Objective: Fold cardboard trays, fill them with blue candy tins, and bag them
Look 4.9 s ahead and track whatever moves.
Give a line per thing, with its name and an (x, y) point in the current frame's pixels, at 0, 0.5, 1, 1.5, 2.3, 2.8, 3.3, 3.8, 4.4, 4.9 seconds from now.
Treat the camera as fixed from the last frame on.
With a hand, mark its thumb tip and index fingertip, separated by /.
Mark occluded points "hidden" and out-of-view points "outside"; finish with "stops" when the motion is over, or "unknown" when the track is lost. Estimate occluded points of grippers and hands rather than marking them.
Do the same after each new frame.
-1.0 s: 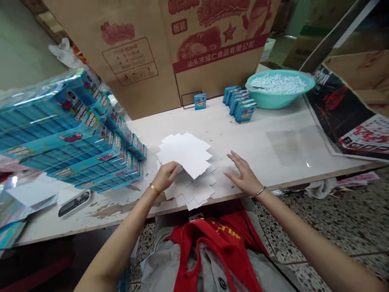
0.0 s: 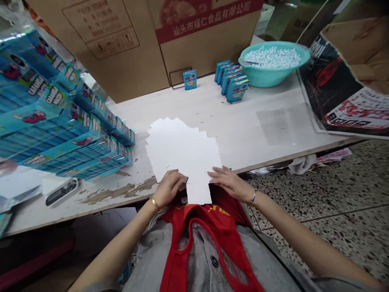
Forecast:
white die-cut cardboard tray blank with blue printed side: (198, 161) (205, 150) (203, 154) (200, 143) (198, 140) (202, 139) (200, 141) (200, 139) (196, 141) (211, 152)
left hand: (184, 180)/(188, 181) (199, 172)/(201, 175) (202, 183)/(202, 183) (205, 166)/(204, 161) (199, 172)/(205, 151) (198, 165)/(197, 164) (197, 164)/(193, 151) (203, 170)/(208, 157) (212, 169)/(216, 170) (204, 135)/(207, 134)
right hand: (218, 182)/(211, 183) (221, 175)/(213, 172) (215, 194)/(205, 181) (216, 177)/(210, 165) (207, 169)/(204, 168) (209, 169)/(202, 162) (204, 167)/(204, 169) (207, 167)/(210, 157) (222, 154)/(230, 134) (225, 156)/(224, 141)

